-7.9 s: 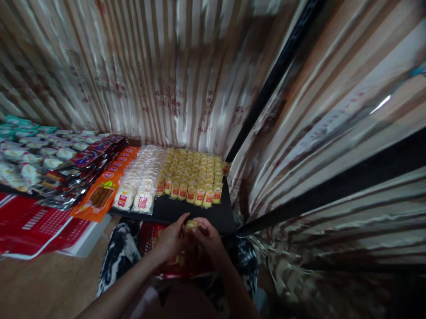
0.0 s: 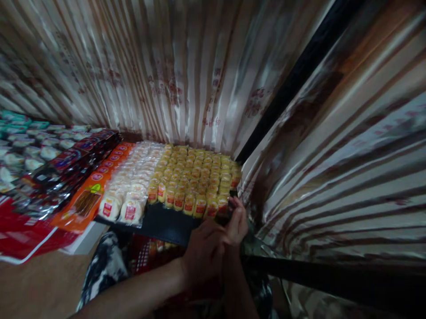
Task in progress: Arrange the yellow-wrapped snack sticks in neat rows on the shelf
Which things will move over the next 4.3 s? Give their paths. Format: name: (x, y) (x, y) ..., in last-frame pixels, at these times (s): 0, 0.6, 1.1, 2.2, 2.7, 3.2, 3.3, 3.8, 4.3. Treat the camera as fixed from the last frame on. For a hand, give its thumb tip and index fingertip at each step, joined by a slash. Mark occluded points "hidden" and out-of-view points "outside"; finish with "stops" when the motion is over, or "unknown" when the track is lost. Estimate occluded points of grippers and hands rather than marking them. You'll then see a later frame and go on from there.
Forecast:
yellow-wrapped snack stick: hidden (229, 221) (227, 223) (201, 244) (198, 240) (210, 229) (215, 230) (232, 210) (227, 206)
left hand: (219, 239)/(229, 245) (161, 263)/(169, 267) (182, 274)/(192, 280) (195, 261)/(199, 242) (200, 251)/(199, 244) (209, 241)/(209, 239) (215, 232)/(216, 227) (231, 210)/(236, 206) (225, 203)/(227, 202)

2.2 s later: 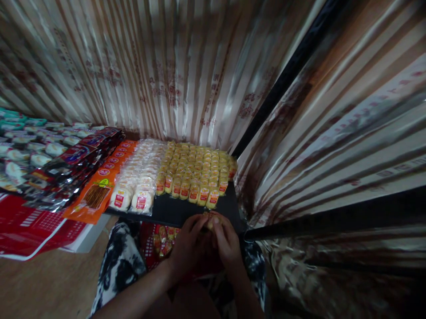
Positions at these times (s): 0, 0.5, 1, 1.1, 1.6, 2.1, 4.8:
yellow-wrapped snack stick: (211, 221) (207, 219) (216, 210) (221, 211) (233, 195) (228, 192) hidden
left hand: (206, 235)/(209, 219) (210, 227)/(207, 223) (216, 219)/(215, 218) (221, 211)/(221, 208) (233, 193)/(236, 190) (227, 189)/(228, 189) (167, 236)/(169, 236)
right hand: (216, 220)/(211, 214) (220, 219)/(214, 214) (221, 222)/(218, 214) (226, 220)/(223, 213) (234, 204)/(234, 198) (227, 200)/(229, 194) (168, 244)/(169, 237)

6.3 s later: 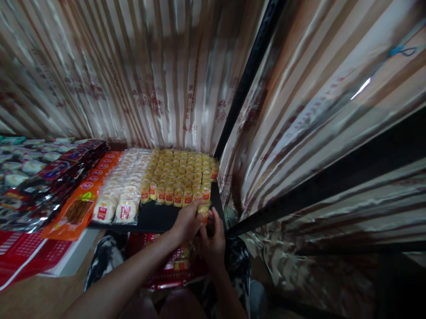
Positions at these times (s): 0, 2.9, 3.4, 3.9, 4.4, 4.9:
yellow-wrapped snack stick: hidden hidden hidden (157, 252) (158, 245) (191, 210)

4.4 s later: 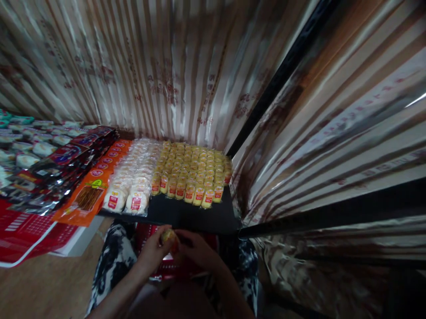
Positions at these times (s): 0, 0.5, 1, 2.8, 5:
yellow-wrapped snack stick: (170, 239) (206, 208) (235, 189) (229, 179) (228, 181)
left hand: (173, 237)/(172, 228) (205, 206)/(208, 196) (237, 186)/(239, 181) (228, 228)/(236, 232) (173, 246)/(171, 250)
right hand: (177, 244)/(171, 232) (212, 215)/(210, 206) (234, 203)/(240, 193) (227, 195)/(225, 187) (172, 245)/(167, 242)

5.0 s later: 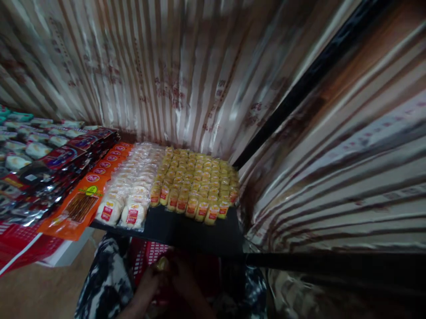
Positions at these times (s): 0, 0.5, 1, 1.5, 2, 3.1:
yellow-wrapped snack stick: (162, 265) (177, 248) (236, 222) (247, 206) (240, 203) (236, 203)
left hand: (170, 267)/(167, 271) (181, 254)/(177, 242) (236, 226)/(240, 219) (245, 208)/(244, 205) (237, 202)/(236, 200) (239, 232)/(238, 231)
right hand: (169, 265)/(164, 261) (189, 258)/(184, 247) (234, 238)/(239, 225) (236, 228)/(243, 217) (232, 224)/(236, 212) (224, 220)/(226, 210)

